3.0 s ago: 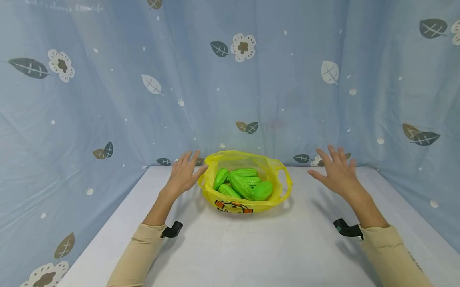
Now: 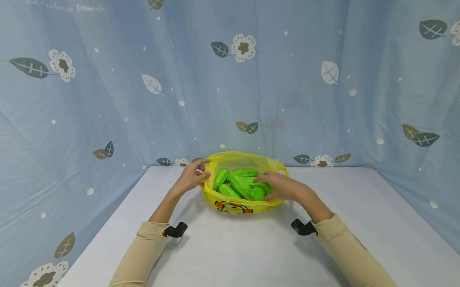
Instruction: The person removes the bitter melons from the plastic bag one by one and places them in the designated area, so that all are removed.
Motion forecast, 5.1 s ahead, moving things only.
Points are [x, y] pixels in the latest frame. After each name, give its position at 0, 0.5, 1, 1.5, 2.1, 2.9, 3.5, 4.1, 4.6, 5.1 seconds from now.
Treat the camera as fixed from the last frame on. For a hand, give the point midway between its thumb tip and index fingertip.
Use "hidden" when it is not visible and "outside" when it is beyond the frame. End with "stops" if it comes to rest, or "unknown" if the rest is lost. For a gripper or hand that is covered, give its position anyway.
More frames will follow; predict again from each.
green bitter melon: [259, 192] [259, 192] [259, 191] [259, 191] [254, 189] [255, 182] [264, 172] [277, 164] [284, 162] [288, 162]
right hand: [258, 193] [257, 196] [257, 197] [257, 197] [252, 194] [249, 185] [259, 173] [273, 164] [281, 161] [286, 160]

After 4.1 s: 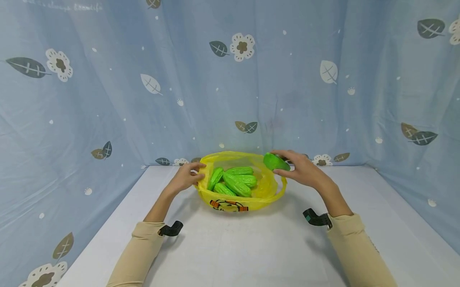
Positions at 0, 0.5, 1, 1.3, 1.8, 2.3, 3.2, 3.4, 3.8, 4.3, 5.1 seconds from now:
green bitter melon: [276, 163] [283, 161] [287, 162] [288, 162] [291, 161] [294, 162] [294, 165] [295, 166] [296, 168] [296, 172] [294, 174]
right hand: [272, 164] [280, 161] [285, 159] [287, 159] [290, 157] [292, 158] [292, 161] [293, 161] [293, 162] [294, 167] [292, 168]

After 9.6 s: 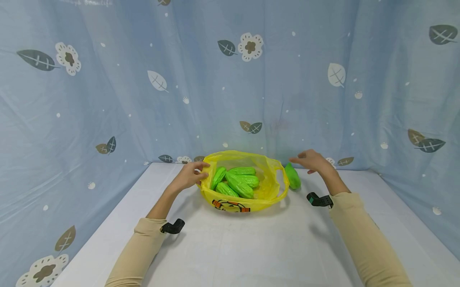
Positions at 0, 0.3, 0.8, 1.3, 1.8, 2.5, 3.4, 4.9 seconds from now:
right hand: [294, 159] [291, 156] [285, 154] [280, 156] [276, 158] [267, 164] [252, 174] [241, 182]

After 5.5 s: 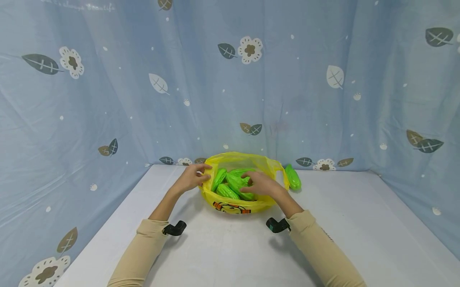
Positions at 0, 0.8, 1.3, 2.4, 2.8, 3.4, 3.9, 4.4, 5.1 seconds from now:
green bitter melon: [239, 187] [239, 187] [239, 187] [244, 180] [250, 174] [271, 167] [284, 166] [296, 164] [305, 164]
right hand: [238, 185] [235, 186] [236, 187] [242, 181] [249, 175] [269, 167] [283, 165] [295, 162] [305, 162]

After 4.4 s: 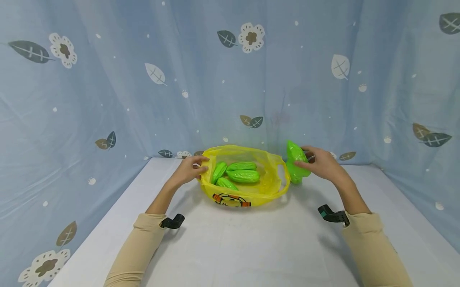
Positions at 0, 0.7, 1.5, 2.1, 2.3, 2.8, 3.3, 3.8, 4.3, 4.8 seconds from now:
green bitter melon: [298, 159] [307, 159] [312, 159] [313, 162] [314, 163] [313, 167] [312, 169] [311, 171] [309, 172] [307, 172]
right hand: [297, 156] [307, 157] [313, 157] [314, 157] [315, 159] [315, 162] [313, 165] [313, 167] [311, 168] [309, 168]

